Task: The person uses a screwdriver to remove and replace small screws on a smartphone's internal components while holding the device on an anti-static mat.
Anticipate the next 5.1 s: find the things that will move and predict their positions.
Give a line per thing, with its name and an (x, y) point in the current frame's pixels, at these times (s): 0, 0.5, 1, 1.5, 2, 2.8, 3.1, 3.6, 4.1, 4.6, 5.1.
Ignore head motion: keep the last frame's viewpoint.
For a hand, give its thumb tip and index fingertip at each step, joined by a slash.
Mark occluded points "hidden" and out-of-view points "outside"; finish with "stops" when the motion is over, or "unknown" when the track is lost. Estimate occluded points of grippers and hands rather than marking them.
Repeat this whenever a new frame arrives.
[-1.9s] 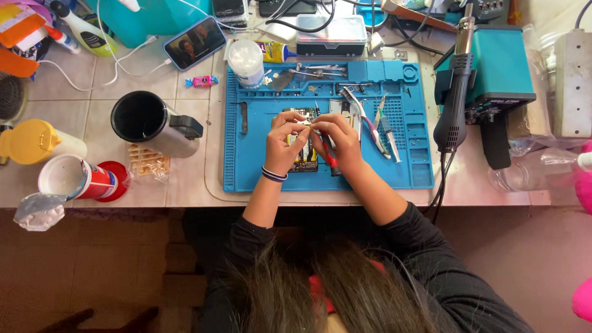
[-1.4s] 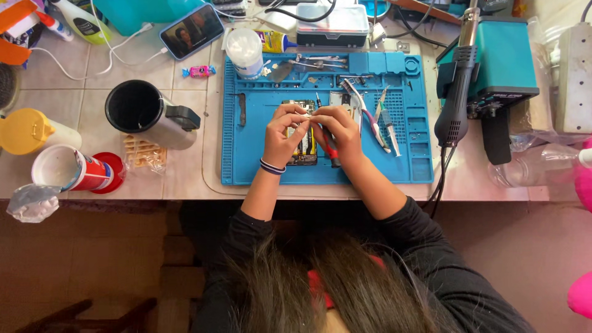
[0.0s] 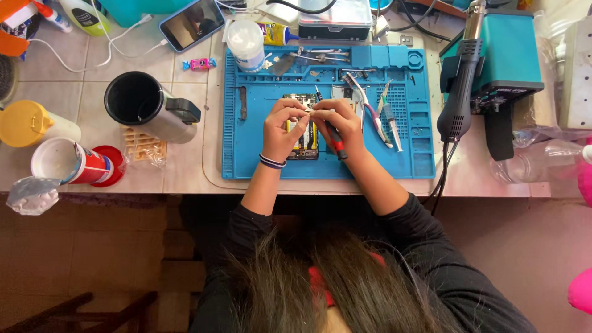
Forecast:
red and black precision screwdriver: (333, 137) (340, 129) (362, 103) (363, 103) (364, 101) (368, 94) (367, 94) (362, 91) (359, 91) stops
right hand: (313, 115)/(310, 114) (320, 113)/(318, 109) (343, 108)/(353, 95) (341, 109)/(351, 98) (343, 105)/(353, 96) (346, 94)/(356, 90) (344, 94)/(354, 90) (334, 96)/(345, 94) (331, 97)/(344, 94) stops

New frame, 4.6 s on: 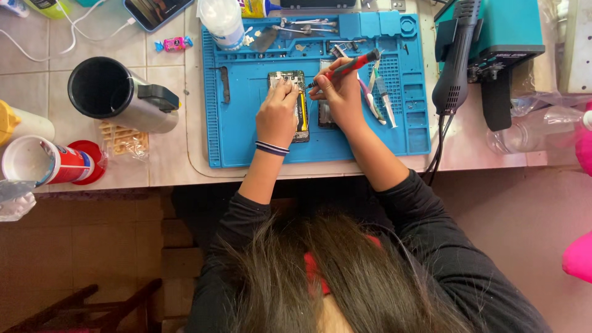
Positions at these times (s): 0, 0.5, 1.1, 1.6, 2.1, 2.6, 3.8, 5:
red and black precision screwdriver: (348, 68) (345, 68) (313, 61) (310, 52) (323, 45) (321, 46) (321, 47) (316, 50)
right hand: (317, 77)/(331, 72) (316, 77)/(328, 71) (300, 81)/(307, 73) (300, 75)/(306, 65) (304, 71)/(309, 62) (302, 71)/(308, 63) stops

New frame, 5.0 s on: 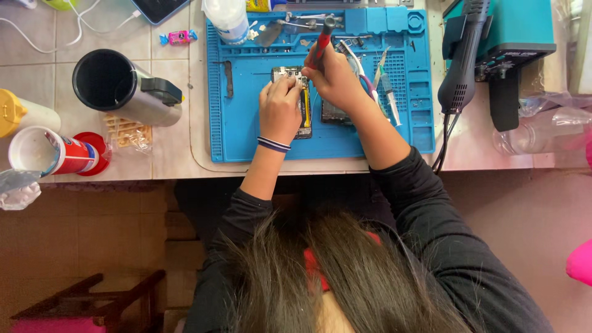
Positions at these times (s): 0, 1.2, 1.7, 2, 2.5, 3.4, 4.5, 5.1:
red and black precision screwdriver: (320, 45) (299, 59) (309, 60) (302, 57) (302, 51) (301, 59) (310, 59) (312, 56)
left hand: (293, 95)/(301, 84) (307, 56)/(301, 43) (313, 62)/(311, 54) (310, 65)/(308, 60) (310, 72)/(304, 58) (309, 71)/(307, 64) (311, 76)/(311, 71) (309, 76)/(312, 68)
right hand: (303, 69)/(308, 60) (300, 86)/(306, 49) (310, 51)/(309, 35) (295, 55)/(300, 30) (297, 52)/(303, 32) (299, 48)/(287, 32) (317, 51)/(301, 37) (313, 49)/(305, 28)

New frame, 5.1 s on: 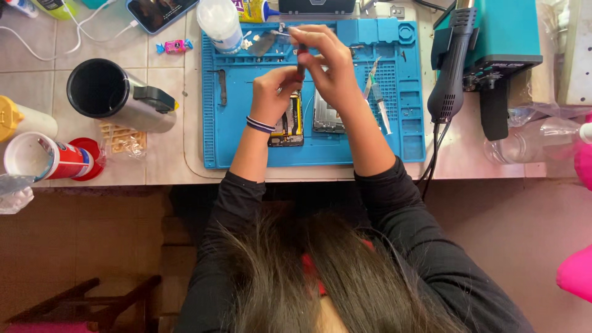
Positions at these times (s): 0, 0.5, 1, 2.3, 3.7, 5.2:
left hand: (301, 81)/(303, 73) (310, 82)/(304, 75) (313, 86)/(303, 66) (307, 79)/(303, 67) (304, 76)/(305, 69) (286, 138)/(263, 87)
right hand: (301, 53)/(292, 34) (296, 60)/(306, 35) (298, 55)/(302, 31) (288, 59)/(287, 32) (292, 55)/(294, 31) (289, 101)/(287, 45)

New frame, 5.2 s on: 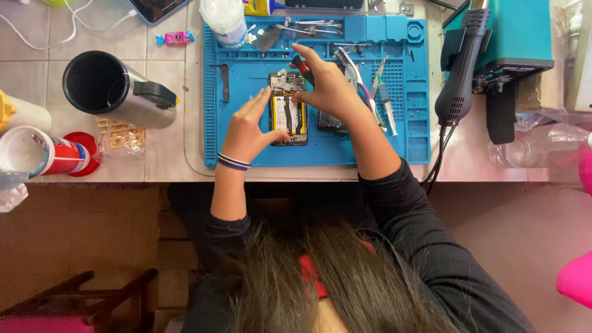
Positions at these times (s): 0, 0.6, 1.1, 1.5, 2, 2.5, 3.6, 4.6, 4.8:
red and black precision screwdriver: (305, 71) (302, 74) (302, 73) (299, 82) (299, 85) (299, 90) (480, 134) (466, 126) (472, 128)
left hand: (290, 140)/(268, 87) (291, 136)/(271, 93) (292, 127)/(279, 90) (291, 123)/(281, 95) (289, 117)/(274, 89) (292, 111)/(276, 93) (300, 113)/(284, 84) (302, 115)/(295, 88) (303, 115)/(295, 87)
right hand: (294, 103)/(294, 46) (295, 97)/(288, 52) (294, 94)/(290, 53) (294, 95)/(290, 58) (296, 96)/(288, 64) (295, 101)/(290, 75) (476, 136)/(488, 112) (465, 132)/(463, 119) (475, 135)/(470, 121)

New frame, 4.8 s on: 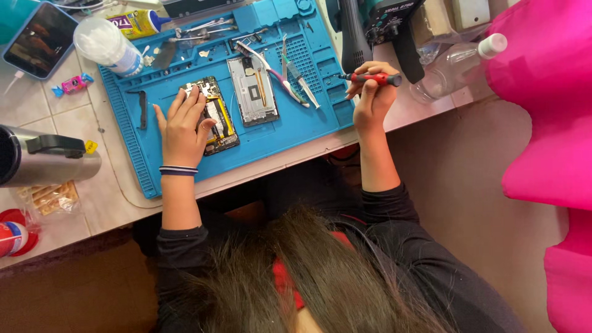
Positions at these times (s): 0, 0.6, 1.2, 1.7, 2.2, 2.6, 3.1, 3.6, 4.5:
red and black precision screwdriver: (370, 79) (367, 76) (363, 74) (361, 75) (358, 74) (361, 75) (367, 73) (364, 71) (239, 150)
left hand: (219, 120)/(205, 96) (212, 121)/(195, 90) (208, 119)/(194, 94) (208, 119)/(195, 95) (207, 119)/(195, 96) (206, 120)/(195, 96) (205, 120)/(195, 97) (205, 119)/(195, 97) (247, 120)/(256, 115)
right hand: (373, 84)/(369, 73) (374, 80)/(369, 71) (366, 75)/(362, 70) (362, 76)/(359, 70) (359, 75)/(357, 69) (364, 75)/(360, 70) (371, 74)/(367, 68) (368, 72)/(365, 66) (298, 114)/(289, 110)

